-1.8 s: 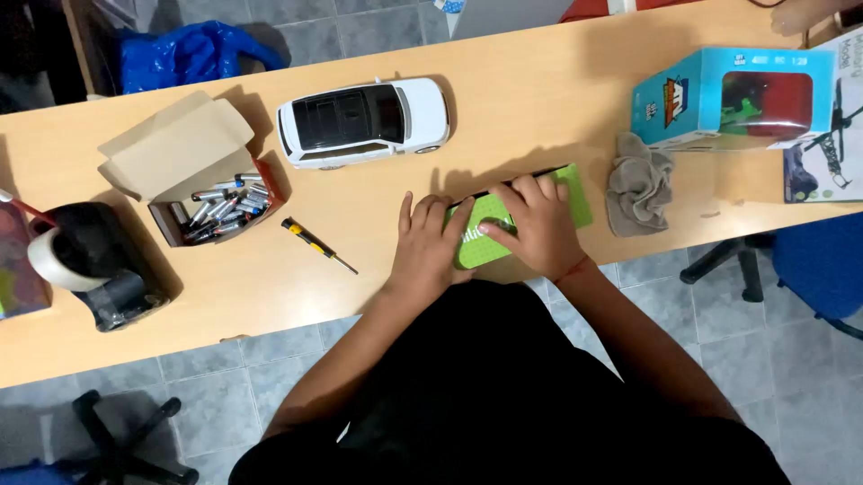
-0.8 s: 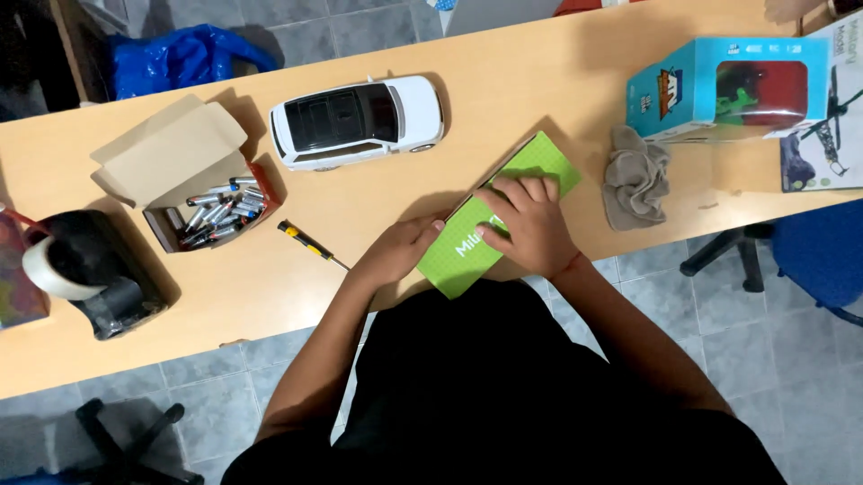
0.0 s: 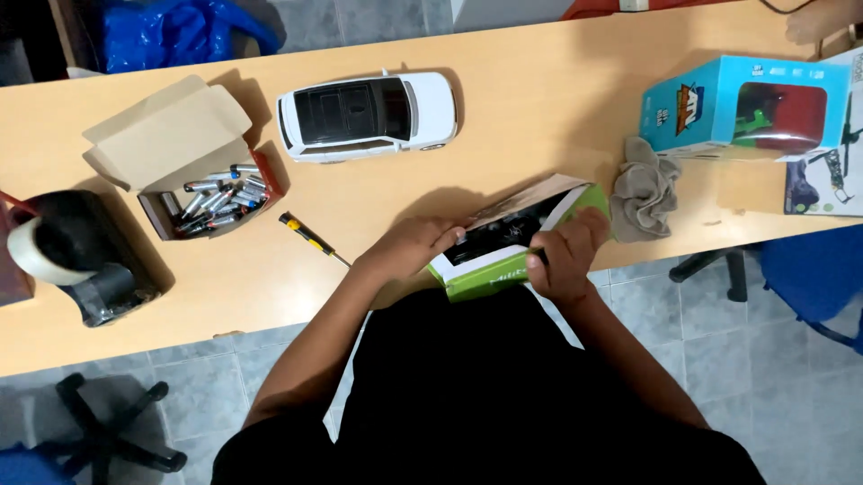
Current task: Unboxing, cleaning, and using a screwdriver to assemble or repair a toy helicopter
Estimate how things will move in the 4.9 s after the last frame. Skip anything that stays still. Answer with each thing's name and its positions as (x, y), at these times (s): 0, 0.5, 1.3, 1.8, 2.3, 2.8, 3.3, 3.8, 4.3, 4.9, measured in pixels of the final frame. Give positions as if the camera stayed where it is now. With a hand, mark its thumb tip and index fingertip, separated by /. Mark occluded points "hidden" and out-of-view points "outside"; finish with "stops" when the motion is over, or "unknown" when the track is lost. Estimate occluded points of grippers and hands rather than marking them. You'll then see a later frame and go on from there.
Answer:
green cardboard helicopter box: (515, 236) (529, 256) (533, 264) (563, 228) (587, 211) (596, 203) (618, 186) (625, 178) (597, 191) (600, 186)
green toy helicopter body: (512, 229) (537, 234) (553, 238) (566, 199) (596, 202) (582, 194) (602, 186) (602, 189) (572, 208) (571, 210)
clear plastic canopy: hidden hidden (577, 232) (579, 183) (594, 177) (571, 168) (581, 178) (584, 182) (551, 204) (549, 209)
clear bag of small parts: hidden hidden (495, 263) (531, 251) (602, 249) (631, 224) (658, 201) (656, 201) (633, 215) (621, 204)
left hand: (467, 227)/(468, 227) (484, 236)/(474, 237) (451, 282)/(484, 216) (513, 313)/(512, 254) (588, 289)/(596, 283) (546, 156)/(552, 129) (511, 187)/(534, 131) (536, 175)/(576, 137) (531, 236)/(550, 157) (549, 250)/(536, 160)
right hand: (528, 265)/(536, 247) (511, 283)/(523, 265) (551, 319)/(559, 320) (606, 250)/(643, 232) (644, 247)/(667, 284) (597, 300)/(602, 276) (671, 217)/(700, 168) (661, 214)/(703, 150) (633, 223)/(651, 170) (607, 225)/(614, 211)

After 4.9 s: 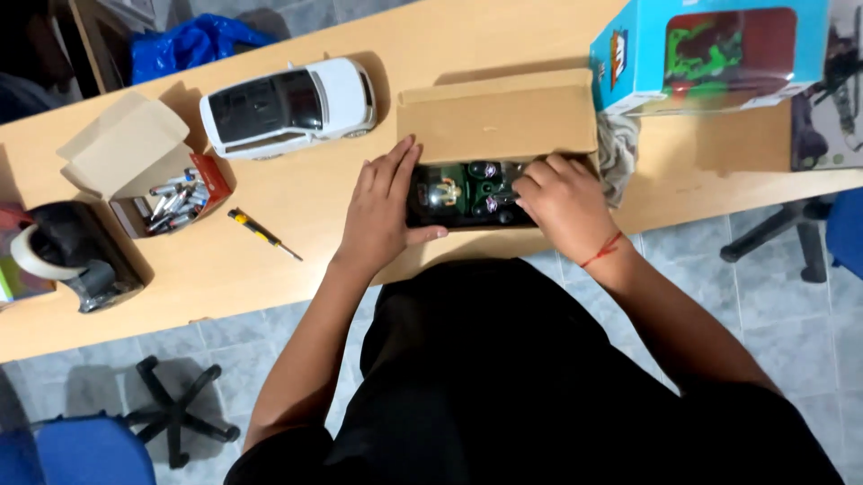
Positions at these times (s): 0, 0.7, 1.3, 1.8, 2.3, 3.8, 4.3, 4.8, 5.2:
green cardboard helicopter box: (499, 164) (426, 178) stops
green toy helicopter body: (465, 193) (465, 193) (403, 214) (415, 190) (465, 248) (449, 254) (450, 288) (438, 273) (437, 277)
clear plastic canopy: (441, 193) (441, 193) (380, 219) (386, 195) (434, 254) (435, 205) (436, 251) (442, 243) (429, 250)
grey cleaning cloth: (616, 155) (616, 155) (616, 155) (616, 155) (616, 155) (468, 235) (477, 268) (506, 300) (607, 239)
clear bag of small parts: (533, 182) (528, 110) (545, 115) stops
left hand: (449, 235)/(417, 143) (395, 259)/(341, 181) (396, 259)/(337, 181) (395, 258)/(335, 179) (430, 334)/(380, 181) (415, 229)/(426, 188) (402, 268)/(446, 209) (392, 254)/(428, 208) (385, 281)/(407, 214)
right hand: (519, 206)/(523, 191) (520, 112)/(518, 107) (416, 216)/(417, 201) (435, 187)/(432, 172) (513, 231)/(508, 199) (479, 250)/(449, 233) (463, 320)/(451, 293) (486, 368)/(461, 354) (691, 230)/(618, 179)

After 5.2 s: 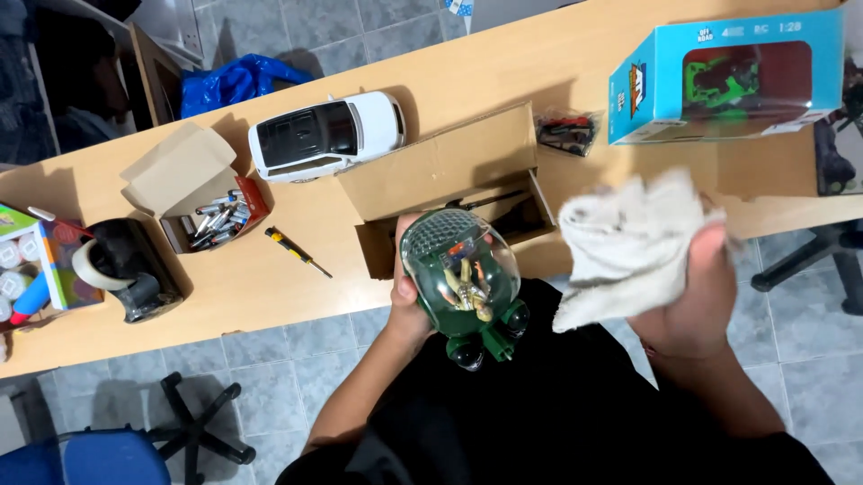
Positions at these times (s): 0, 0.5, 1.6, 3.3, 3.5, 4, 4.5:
green toy helicopter body: (465, 286) (474, 287) (358, 315) (266, 371) (311, 328) (396, 315) (461, 320)
clear plastic canopy: (458, 259) (489, 271) (353, 300) (258, 348) (308, 319) (385, 293) (467, 292)
grey cleaning cloth: (631, 249) (550, 259) (407, 339) (302, 409) (336, 396) (467, 293) (524, 329)
left hand: (418, 286)/(437, 226) (460, 321)/(450, 225) (356, 331)/(376, 272) (203, 408)/(278, 294) (254, 378)/(308, 264) (319, 353)/(385, 232) (402, 311)/(494, 244)
right hand: (713, 233)/(639, 189) (521, 330)/(543, 194) (387, 339)/(401, 306) (306, 431)/(318, 347) (318, 417)/(316, 391) (488, 339)/(487, 254) (513, 357)/(502, 322)

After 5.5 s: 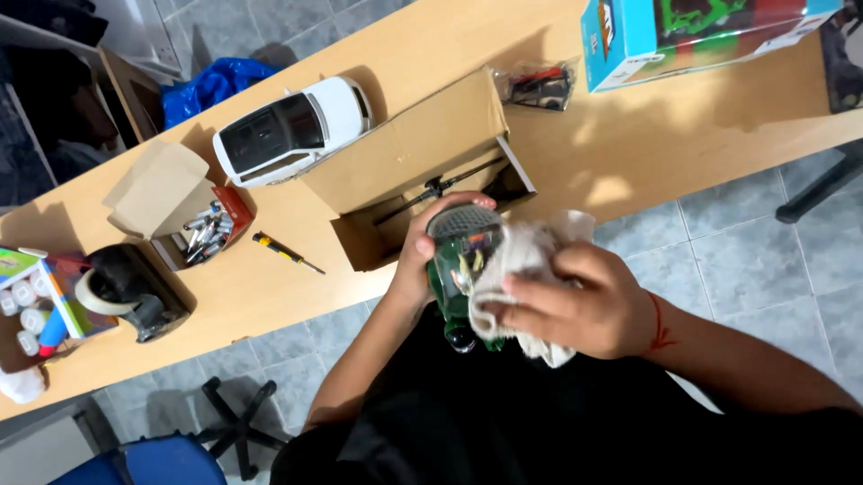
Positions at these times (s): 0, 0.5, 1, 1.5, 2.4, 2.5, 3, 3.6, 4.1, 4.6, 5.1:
green toy helicopter body: (465, 276) (474, 274) (485, 258) (481, 283) (215, 348) (143, 321) (214, 259) outside stops
clear plastic canopy: (469, 245) (473, 248) (512, 243) (522, 269) (528, 300) (505, 291) (366, 311) (261, 342) (216, 331) (155, 334) (155, 333)
grey cleaning cloth: (526, 283) (567, 259) (539, 253) (551, 274) (499, 295) (458, 294) (346, 315) (249, 335) (275, 331) (183, 336) (193, 346)
left hand: (421, 244)/(484, 203) (415, 238)/(477, 192) (523, 303)/(490, 189) (509, 324)/(489, 227) (332, 342)/(306, 270) (268, 313)/(224, 258) (287, 267)/(234, 235) (113, 342)/(204, 259) (110, 392)/(206, 292) (99, 343)/(183, 279) (115, 344)/(187, 291)
right hand: (500, 309)/(494, 301) (563, 256)/(540, 251) (496, 296)/(508, 198) (520, 314)/(516, 238) (546, 361)/(514, 287) (532, 344)/(490, 270) (371, 363)/(361, 261) (258, 361)/(254, 294) (247, 311)/(274, 267) (169, 383)/(161, 345) (195, 378)/(174, 350)

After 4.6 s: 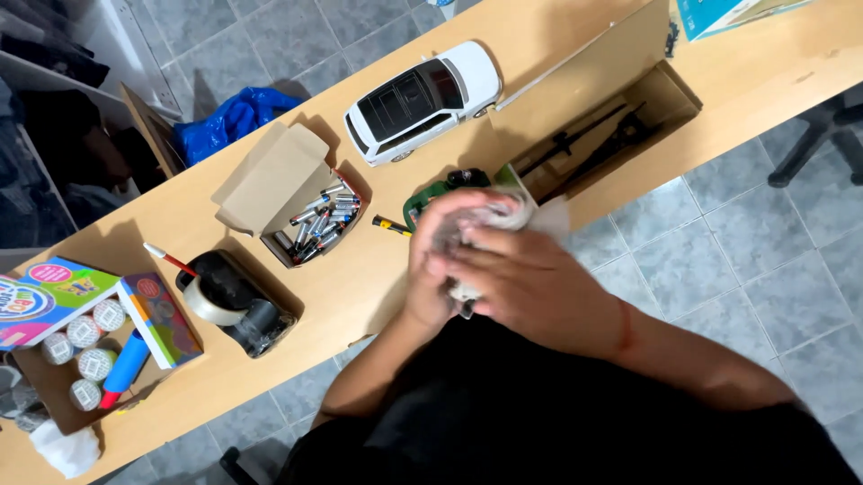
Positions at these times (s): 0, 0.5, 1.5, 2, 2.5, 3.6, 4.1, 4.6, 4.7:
clear plastic canopy: (465, 242) (460, 244) (482, 220) (489, 233) (473, 194) hidden (505, 211) (506, 228) (495, 237)
grey cleaning cloth: (492, 242) (477, 267) (492, 273) (521, 293) (619, 241) (512, 183) (549, 227) (531, 240) (526, 247)
left hand: (422, 251)/(474, 186) (431, 255)/(480, 198) (465, 229)/(495, 185) (496, 265)/(500, 192) (433, 194)/(457, 158) (464, 215)/(478, 201) (450, 214)/(478, 189) (449, 211)/(480, 165) (450, 208)/(485, 174)
right hand: (479, 300)/(459, 262) (483, 302)/(454, 276) (499, 258)/(472, 233) (523, 295)/(502, 249) (649, 257)/(640, 203) (468, 248)/(438, 227) (605, 160)/(535, 140) (524, 249)/(499, 221) (515, 276)/(496, 244)

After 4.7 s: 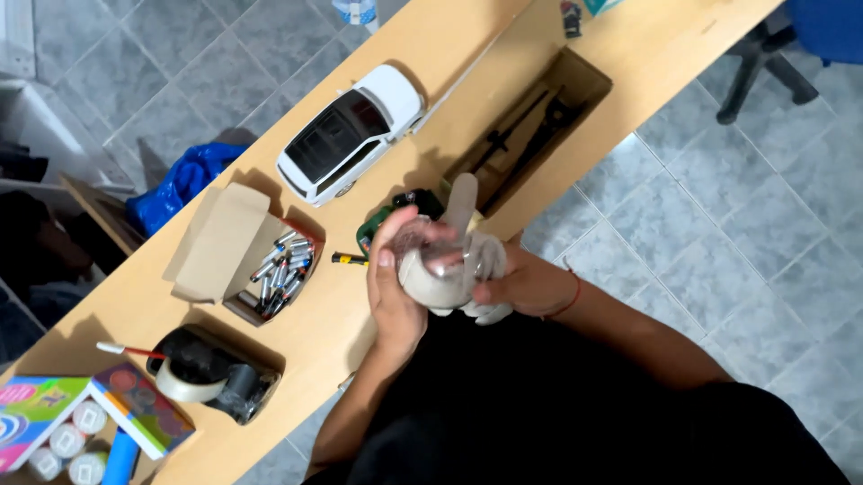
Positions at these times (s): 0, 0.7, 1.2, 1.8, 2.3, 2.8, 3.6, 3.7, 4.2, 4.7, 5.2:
green toy helicopter body: (388, 218) (388, 218) (388, 218) (388, 218) (407, 221) (436, 235) (502, 267) (510, 261) (539, 174) (549, 147) (551, 142)
clear plastic canopy: (434, 263) (491, 231) (733, 34) hidden hidden hidden hidden hidden outside stops
grey cleaning cloth: (469, 263) (586, 229) (667, 163) (641, 100) (658, 43) hidden hidden hidden (632, 14) stops
left hand: (378, 249)/(408, 205) (433, 207)/(452, 200) (545, 192)/(549, 155) (420, 257)/(407, 236) (411, 245)/(369, 224) (460, 263)/(411, 268) (527, 294)/(436, 309) (531, 287)/(440, 294) (541, 187)/(467, 178) (510, 184)/(472, 168) (555, 196)/(508, 178)
right hand: (465, 294)/(441, 267) (607, 219)/(580, 208) (729, 86)/(714, 94) (663, 86)/(659, 48) (660, 33)/(651, 4) (552, 74)/(535, 47) (542, 255)/(528, 224) (552, 248)/(539, 216) (622, 96)/(605, 104) (616, 130)/(554, 67) (594, 115)/(537, 100)

